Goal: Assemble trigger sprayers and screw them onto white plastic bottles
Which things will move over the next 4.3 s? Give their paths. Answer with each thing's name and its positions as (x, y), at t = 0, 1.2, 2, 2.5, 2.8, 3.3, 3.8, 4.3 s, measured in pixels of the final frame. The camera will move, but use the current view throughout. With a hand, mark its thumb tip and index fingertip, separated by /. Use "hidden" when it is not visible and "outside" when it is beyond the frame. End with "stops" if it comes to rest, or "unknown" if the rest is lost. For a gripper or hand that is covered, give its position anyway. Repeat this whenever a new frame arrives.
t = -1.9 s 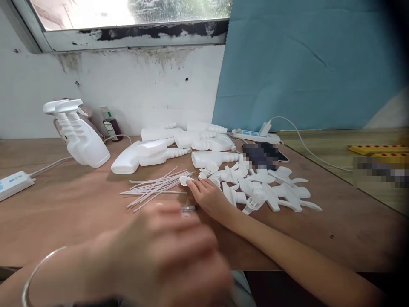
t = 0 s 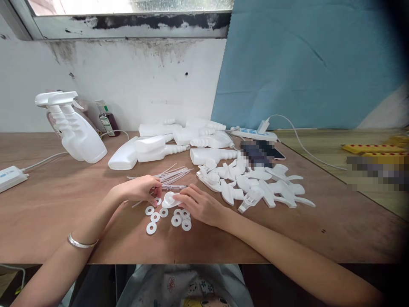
white trigger sprayer head: (170, 200) (170, 203) (178, 198) (179, 195) stops
white ring gasket: (158, 201) (171, 197) (177, 196) (179, 194) (179, 194) (178, 196) (178, 194) (177, 192)
left hand: (160, 206)/(158, 199) (173, 201)/(172, 194) (181, 208)/(176, 202) (181, 207)/(176, 201) (181, 207)/(176, 203) (180, 208)/(179, 197) (181, 206)/(178, 195) (177, 196)/(176, 186)
right hand: (181, 204)/(174, 198) (181, 202)/(176, 201) (183, 203)/(179, 200) (183, 202)/(179, 199) (184, 202)/(180, 200) (183, 202)/(182, 188) stops

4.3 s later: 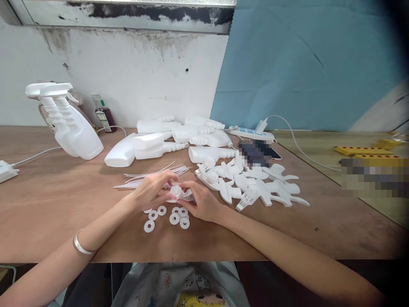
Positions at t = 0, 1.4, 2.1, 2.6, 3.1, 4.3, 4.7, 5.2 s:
thin white dip tube: hidden (151, 174) (145, 141) (140, 141) (144, 143) (158, 139) (157, 139) (161, 137)
left hand: (176, 195)/(175, 183) (152, 176)/(147, 179) (161, 159)/(158, 161) (163, 165)/(162, 165) (167, 170)/(166, 169) (179, 185)/(176, 179) (179, 187)/(174, 185) (181, 187)/(172, 188)

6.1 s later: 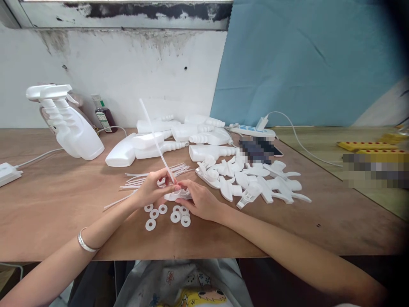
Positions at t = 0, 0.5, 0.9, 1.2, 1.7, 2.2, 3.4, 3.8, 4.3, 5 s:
white trigger sprayer head: (176, 195) (178, 191) (180, 191) (180, 191) stops
thin white dip tube: (157, 142) (174, 140) (169, 151) (171, 148) (172, 144) (174, 141) (167, 140) (174, 146) (175, 143) (175, 140)
left hand: (179, 186)/(175, 184) (171, 172)/(170, 177) (181, 196)/(179, 184) (180, 196)/(177, 186) (178, 194)/(179, 188) (179, 192)/(179, 187) (177, 190)/(173, 188) stops
right hand: (177, 200)/(176, 186) (180, 195)/(179, 183) (180, 195)/(180, 181) (180, 196)/(180, 182) (180, 195)/(179, 183) (181, 194)/(180, 184) (183, 192)/(181, 180) (188, 183)/(187, 181) (188, 181)/(186, 181) (185, 184)/(186, 180)

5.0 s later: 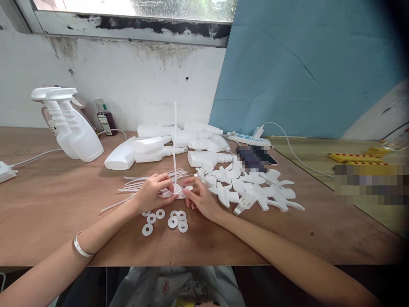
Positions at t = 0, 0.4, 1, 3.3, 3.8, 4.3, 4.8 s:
white trigger sprayer head: (180, 192) (180, 193) (179, 193) (193, 181) (211, 173) (211, 173) (205, 180)
white plastic bottle: (121, 155) (121, 155) (121, 155) (98, 162) (93, 161) (87, 161) (142, 166)
thin white dip tube: (175, 145) (175, 149) (172, 145) (122, 185) (158, 157) (163, 158) hidden
left hand: (175, 194)/(171, 193) (176, 197)/(171, 195) (177, 196)/(176, 190) (94, 156)/(80, 159) unknown
right hand: (183, 189)/(185, 185) (184, 190)/(185, 185) (185, 187)/(183, 188) (194, 181)/(191, 180) (211, 165)/(216, 163) (212, 163)/(218, 163) (194, 185)/(198, 174)

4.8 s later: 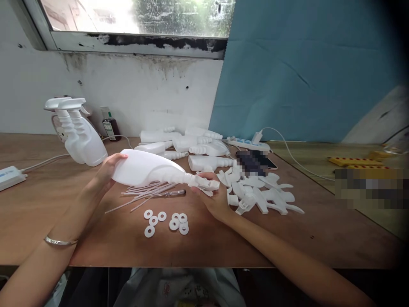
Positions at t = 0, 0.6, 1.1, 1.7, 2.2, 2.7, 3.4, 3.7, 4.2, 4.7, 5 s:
white trigger sprayer head: (204, 183) (200, 189) (200, 190) (206, 184) (205, 192) (198, 207) (212, 179) (209, 180) (210, 181) (197, 188) (198, 193)
white plastic bottle: (145, 170) (148, 176) (151, 177) (153, 175) (152, 177) (144, 179) (151, 168) (151, 170) (148, 168) (144, 160) (132, 167)
left hand: (129, 156)/(132, 158) (127, 156)/(131, 158) (134, 160)/(139, 162) (132, 157)/(137, 158) (124, 155)/(137, 160) (118, 155)/(132, 152) (134, 169)/(136, 157) (138, 171)/(133, 159) (127, 163)/(123, 162) (142, 171)/(149, 163) (174, 183)/(194, 174)
right hand: (194, 188)/(198, 177) (190, 189)/(194, 182) (190, 194)/(194, 189) (196, 181)/(199, 178) (190, 197)/(200, 187) (188, 210)/(195, 203) (198, 178)/(201, 174) (194, 181)/(194, 177) (195, 180)/(193, 175) (198, 175)/(180, 185) (193, 189)/(179, 189)

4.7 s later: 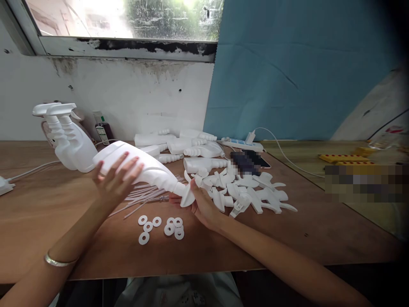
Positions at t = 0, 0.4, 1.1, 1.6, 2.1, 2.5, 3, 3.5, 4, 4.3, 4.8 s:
white trigger sprayer head: (189, 192) (188, 198) (41, 113) (61, 117) (79, 116) (75, 112) (79, 113) stops
white plastic bottle: (133, 165) (119, 174) (76, 164) (86, 167) (96, 158) (94, 151) stops
white trigger sprayer head: hidden hidden (198, 188) (198, 188) (198, 188) (198, 188) (198, 188) (195, 185) (194, 184) (189, 186) (171, 204)
white ring gasket: (142, 220) (142, 220) (142, 220) (142, 220) (142, 220) (142, 220) (142, 220) (142, 220) (142, 220) (142, 220) (146, 213)
left hand: (135, 176)/(141, 167) (167, 187)/(187, 177) (77, 131)/(72, 129) (93, 140)/(79, 136) (105, 171)/(95, 166) (103, 164)/(91, 166) (98, 183)/(90, 182) (155, 189)/(152, 193) (148, 206)/(141, 205) (149, 215)/(147, 212) (151, 214)/(146, 211)
right hand: (191, 178)/(174, 189) (186, 192)/(172, 194) (179, 199)/(169, 208) (175, 203)/(171, 206) (172, 209)/(170, 207) (172, 210)/(171, 208) (180, 201)/(177, 200) (204, 185)/(208, 174) (203, 188)/(199, 187) (198, 191)/(189, 181) (175, 208)/(173, 195)

